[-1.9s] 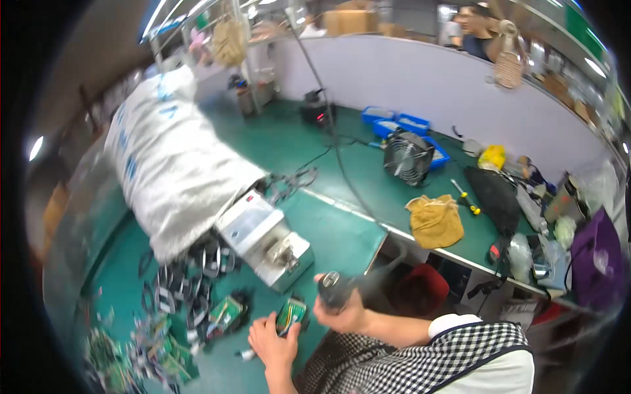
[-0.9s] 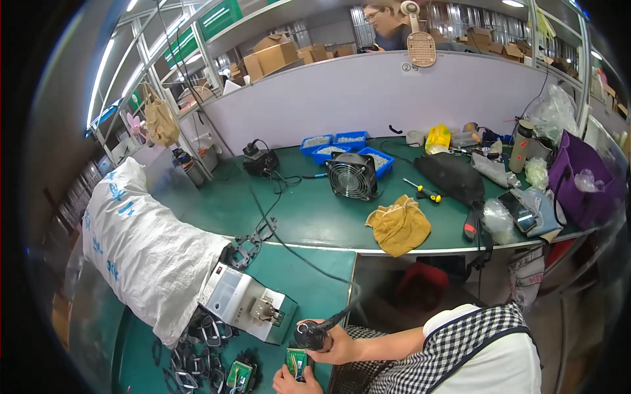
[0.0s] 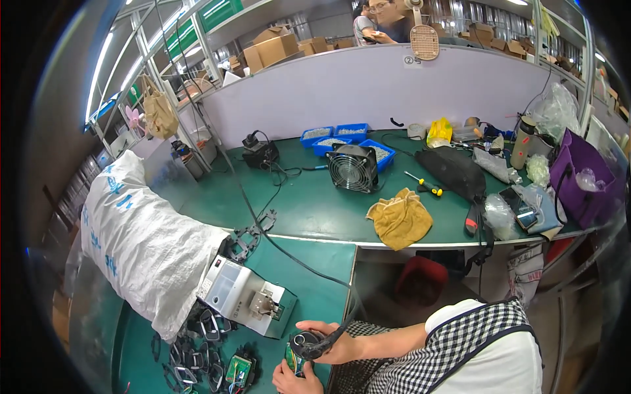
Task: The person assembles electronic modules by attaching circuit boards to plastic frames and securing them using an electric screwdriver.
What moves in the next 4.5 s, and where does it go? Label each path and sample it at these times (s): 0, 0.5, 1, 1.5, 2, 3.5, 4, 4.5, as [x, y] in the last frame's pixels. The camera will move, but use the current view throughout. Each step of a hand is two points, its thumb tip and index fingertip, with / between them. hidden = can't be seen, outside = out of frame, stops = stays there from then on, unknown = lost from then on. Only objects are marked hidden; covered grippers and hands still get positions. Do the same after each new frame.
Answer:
black electric screwdriver: [310, 345] [310, 340] [310, 338] [310, 338] [312, 336] [313, 333] [315, 329] [318, 331]

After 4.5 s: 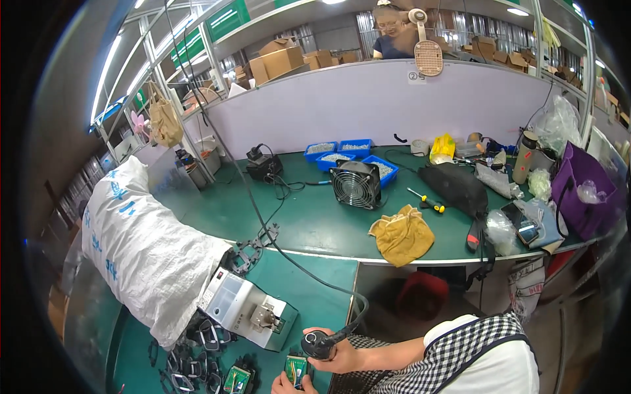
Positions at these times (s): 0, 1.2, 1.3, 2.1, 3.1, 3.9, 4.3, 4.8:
black electric screwdriver: [318, 345] [357, 334] [357, 333] [350, 309] [306, 341] [253, 350] [257, 391] outside
green circuit board module in black frame: [296, 370] [222, 379] [227, 381] [247, 371] [254, 391] [262, 379] hidden hidden
stack of framed circuit board modules: [239, 380] [239, 380] [239, 380] [249, 370] [252, 388] [266, 378] hidden outside
left hand: [306, 376]/[285, 374] outside/[212, 385] outside/[216, 382] [261, 389]/[226, 372] outside/[236, 390] [284, 379]/[248, 372] unknown
right hand: [309, 363]/[305, 333] [327, 356]/[323, 321] [327, 356]/[324, 322] [326, 338]/[326, 304] [302, 364]/[295, 345] [279, 363]/[258, 352] outside/[242, 388] outside/[249, 392]

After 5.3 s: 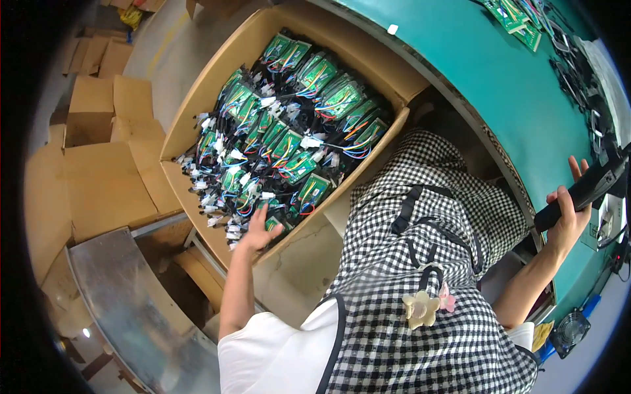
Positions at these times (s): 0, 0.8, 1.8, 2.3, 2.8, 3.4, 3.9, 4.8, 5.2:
black electric screwdriver: [582, 193] [578, 290] [586, 283] hidden hidden [613, 253] hidden [607, 260] [611, 278]
green circuit board with colored wires: hidden [529, 26] [516, 14] [574, 184] [573, 185] [570, 201] [568, 204] [572, 209] [570, 210]
black plastic frame: hidden [548, 189] [548, 189] [548, 189] [548, 189] [545, 205] stops
left hand: [280, 228]/[264, 203] [545, 90]/[558, 82] [495, 9]/outside [546, 175]/[570, 158] [543, 183]/[565, 161] [540, 202]/[560, 183] [539, 202]/[559, 183] [542, 204]/[562, 190] [541, 203]/[561, 188]
right hand: [564, 188]/[581, 165] [575, 255]/[593, 270] [583, 250]/[599, 264] unknown

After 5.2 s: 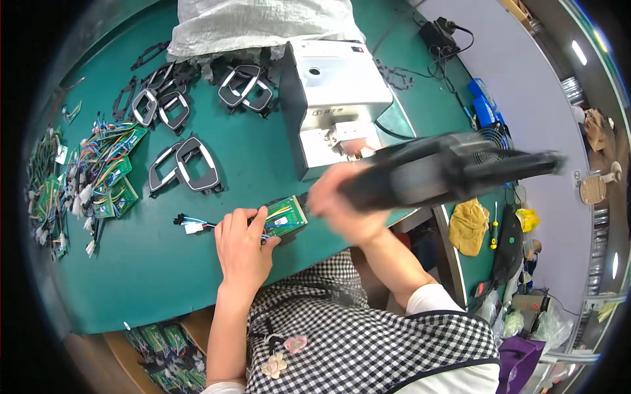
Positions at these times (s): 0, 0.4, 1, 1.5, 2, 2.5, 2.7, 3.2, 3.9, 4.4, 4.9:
black electric screwdriver: [404, 177] [438, 129] [282, 132] [432, 155] [440, 167] [322, 183] [298, 197] [217, 129] [265, 180] [282, 207] [333, 198]
green circuit board with colored wires: [284, 217] [281, 216] [270, 231] [282, 217] [278, 209] [271, 210] [240, 223] [171, 253] [119, 150] [134, 120] [253, 211]
black plastic frame: [289, 223] [289, 219] [283, 239] [290, 222] [285, 214] [239, 230] [221, 237] [180, 252] hidden hidden hidden
left hand: [273, 242]/[264, 212] [268, 243]/[257, 223] [276, 244]/[267, 228] [272, 247]/[261, 226] [261, 226]/[259, 218] [264, 228]/[265, 226] [261, 227]/[260, 233] [166, 274]/[163, 268] [127, 158]/[109, 141] [134, 137]/[116, 124] [245, 232]/[234, 208]
right hand: [335, 193]/[367, 135] [374, 137]/[417, 88] [233, 195]/[244, 131] [345, 161]/[378, 111] [366, 174]/[412, 114] [258, 223]/[273, 160] [247, 245]/[233, 197] [227, 186]/[234, 127] [241, 206]/[264, 174] [260, 247]/[269, 221] [305, 231]/[335, 191]

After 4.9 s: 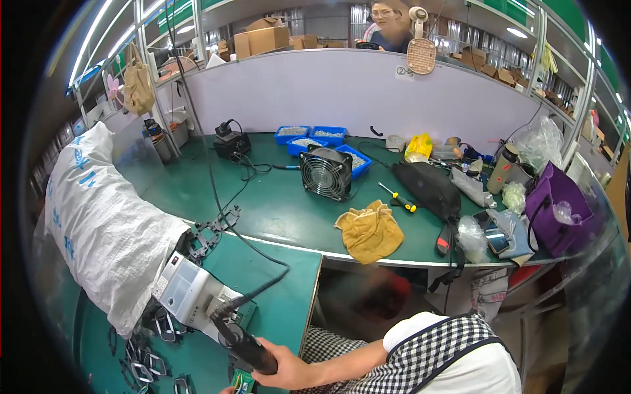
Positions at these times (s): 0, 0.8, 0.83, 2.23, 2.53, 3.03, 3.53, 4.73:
black electric screwdriver: [246, 348] [261, 367] stops
left hand: outside/[231, 390] [264, 390]/[241, 376] [264, 390]/[241, 376] [262, 378]/[245, 369] [263, 378]/[245, 368] [264, 378]/[247, 367] [264, 378]/[248, 369] [263, 378]/[249, 373]
right hand: [254, 375]/[243, 343] [267, 377]/[246, 343] [267, 377]/[247, 342] [265, 379]/[247, 346] [265, 380]/[248, 346] [263, 382]/[249, 346] [264, 379]/[248, 347] [259, 379]/[248, 343]

